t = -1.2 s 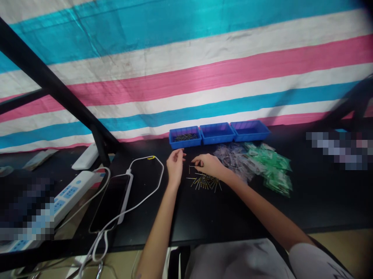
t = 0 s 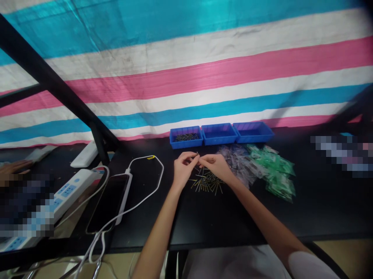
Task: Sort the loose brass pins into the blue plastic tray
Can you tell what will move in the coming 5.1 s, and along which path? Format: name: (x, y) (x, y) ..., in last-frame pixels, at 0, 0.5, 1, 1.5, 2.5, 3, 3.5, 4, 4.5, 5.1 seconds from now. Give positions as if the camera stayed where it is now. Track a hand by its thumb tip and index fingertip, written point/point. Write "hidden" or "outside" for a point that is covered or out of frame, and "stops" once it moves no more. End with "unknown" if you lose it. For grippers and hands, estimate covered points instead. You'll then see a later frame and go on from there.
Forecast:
brass pin: (198, 158) (194, 139) hidden hidden hidden hidden hidden hidden hidden hidden
brass pin: hidden (197, 165) (194, 165) (196, 155) hidden hidden hidden hidden hidden hidden
brass pin: hidden hidden hidden hidden (199, 170) (200, 168) (201, 158) (197, 155) hidden hidden
left hand: (199, 158)/(198, 155) (185, 151)/(183, 146) (182, 151)/(186, 148) (197, 157)/(200, 164) (186, 156)/(187, 152) (196, 162)/(198, 160) (204, 163)/(205, 165) (196, 156)/(196, 157) (178, 151)/(176, 148) (182, 151)/(187, 154)
right hand: (200, 160)/(198, 162) (197, 139)/(194, 136) (197, 165)/(195, 165) (199, 156)/(196, 154) (195, 153)/(190, 148) (205, 170)/(200, 166) (203, 157)/(197, 156) (201, 157)/(199, 155) (192, 147)/(189, 141) (191, 153)/(186, 152)

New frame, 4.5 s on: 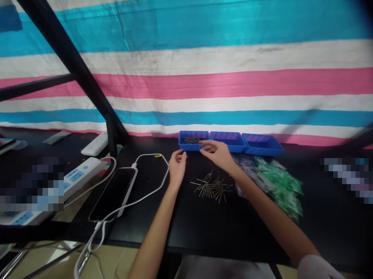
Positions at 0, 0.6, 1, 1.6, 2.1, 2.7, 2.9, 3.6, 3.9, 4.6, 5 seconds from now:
brass pin: hidden (193, 154) (201, 153) (200, 154) (204, 140) hidden hidden hidden hidden hidden hidden
brass pin: hidden hidden hidden hidden hidden (198, 163) (200, 157) (201, 151) hidden hidden hidden
brass pin: hidden hidden hidden hidden hidden hidden hidden hidden hidden (211, 166) (208, 173)
left hand: (186, 153)/(184, 150) (191, 153)/(195, 157) (199, 157)/(198, 157) (199, 156)/(197, 154) (184, 151)/(186, 151) (192, 154)/(194, 154) (200, 161)/(202, 164) (199, 159)/(197, 153) (193, 155)/(190, 150) (211, 171)/(211, 167) (211, 176)/(210, 177)
right hand: (201, 151)/(198, 144) (199, 156)/(194, 155) (203, 153)/(200, 151) (204, 156)/(201, 156) (207, 142)/(204, 139) (202, 167)/(197, 164) (201, 156)/(199, 154) (204, 147)/(202, 145) (205, 171)/(201, 167) (213, 164)/(210, 163) (211, 174)/(209, 173)

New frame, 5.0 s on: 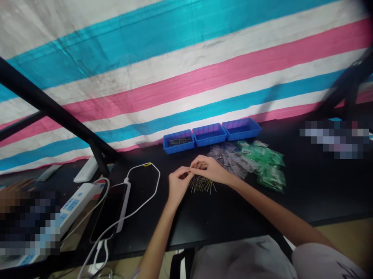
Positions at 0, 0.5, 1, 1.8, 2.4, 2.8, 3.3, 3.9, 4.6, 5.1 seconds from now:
brass pin: (191, 170) (190, 171) (190, 165) (189, 175) (183, 155) hidden hidden hidden hidden hidden
brass pin: hidden hidden hidden hidden (193, 179) (199, 168) (194, 156) (188, 160) hidden hidden
left hand: (195, 172)/(195, 173) (195, 173)/(195, 169) (188, 172)/(187, 167) (188, 180)/(189, 179) (188, 173)/(186, 166) (198, 169)/(198, 170) (194, 159)/(194, 156) (188, 163)/(189, 161) (183, 164)/(176, 158) (184, 167)/(186, 163)
right hand: (193, 171)/(192, 169) (190, 173)/(192, 169) (197, 167)/(195, 166) (193, 175)/(189, 172) (185, 153)/(184, 152) (194, 156)/(190, 151) (197, 160)/(194, 160) (190, 166)/(187, 162) (185, 149)/(181, 141) (194, 176)/(189, 175)

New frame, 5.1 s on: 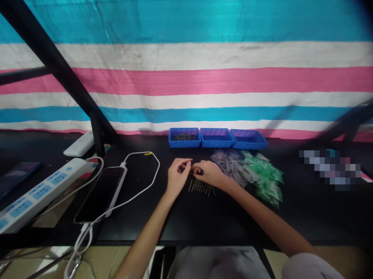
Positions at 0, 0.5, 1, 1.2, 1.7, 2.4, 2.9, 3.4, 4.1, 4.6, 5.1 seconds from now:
brass pin: (192, 167) (197, 162) (201, 157) hidden hidden hidden hidden hidden hidden hidden hidden
brass pin: hidden hidden (200, 176) (200, 176) (198, 176) (196, 165) (197, 152) hidden hidden hidden hidden
brass pin: hidden hidden hidden hidden hidden hidden (201, 175) (195, 174) (194, 161) (195, 162) (193, 141)
left hand: (190, 163)/(192, 160) (196, 168)/(196, 168) (196, 174)/(193, 169) (194, 182)/(191, 178) (196, 179)/(195, 178) (196, 170)/(196, 169) (192, 171)/(191, 164) (186, 169)/(186, 168) (192, 166)/(191, 165) (192, 165)/(191, 163) (189, 164)/(184, 157)
right hand: (196, 175)/(190, 172) (198, 161)/(196, 157) (201, 152)/(200, 153) (201, 143)/(200, 134) (202, 172)/(198, 168) (199, 169)/(195, 163) (198, 150)/(196, 149) (196, 177)/(194, 173) (198, 161)/(195, 160) (197, 164)/(194, 164) (196, 147)/(192, 143)

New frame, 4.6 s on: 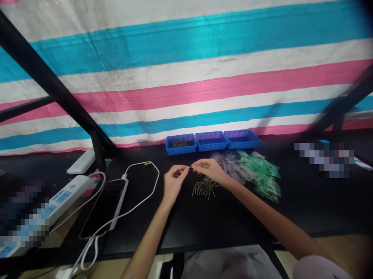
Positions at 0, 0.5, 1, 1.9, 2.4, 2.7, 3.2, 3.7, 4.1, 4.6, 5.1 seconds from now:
pile of brass pins: (205, 187) (205, 187) (205, 187) (205, 187) (206, 184) (205, 179) (197, 175) stops
brass pin: (191, 167) (187, 147) hidden hidden hidden hidden hidden hidden hidden hidden hidden
brass pin: hidden (202, 171) (201, 172) (193, 168) hidden hidden hidden hidden hidden hidden hidden
brass pin: hidden hidden hidden hidden hidden hidden (200, 169) (196, 166) (192, 166) (188, 145) hidden
brass pin: hidden hidden hidden hidden hidden (212, 188) (212, 188) (212, 188) (212, 188) (209, 199) (197, 178)
left hand: (189, 170)/(188, 168) (186, 169)/(182, 163) (189, 172)/(187, 166) (194, 174)/(192, 169) (205, 188)/(200, 171) (207, 188)/(203, 171) (200, 177)/(198, 166) (197, 171)/(197, 168) (188, 167)/(189, 163) (211, 203)/(207, 199) (197, 179)/(197, 178)
right hand: (193, 168)/(191, 168) (191, 152)/(187, 149) (204, 172)/(200, 173) (195, 165)/(193, 165) (218, 193)/(202, 169) (208, 177)/(204, 173) (201, 169)/(201, 168) (200, 167)/(195, 167) (197, 169)/(193, 171) (192, 152)/(187, 144) (200, 180)/(197, 180)

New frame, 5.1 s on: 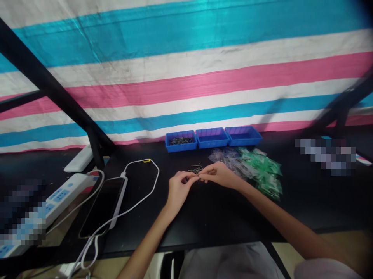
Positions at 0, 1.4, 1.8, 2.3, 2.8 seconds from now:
brass pin: (198, 177) (189, 170) (190, 165) (194, 154) hidden
left hand: (198, 177)/(197, 176) (188, 172)/(186, 170) (188, 172)/(185, 167) (190, 178)/(187, 172) (187, 176)/(187, 175)
right hand: (201, 178)/(198, 178) (190, 178)/(187, 177) (194, 163)/(191, 164) (197, 156)/(193, 154) (200, 170)/(196, 168)

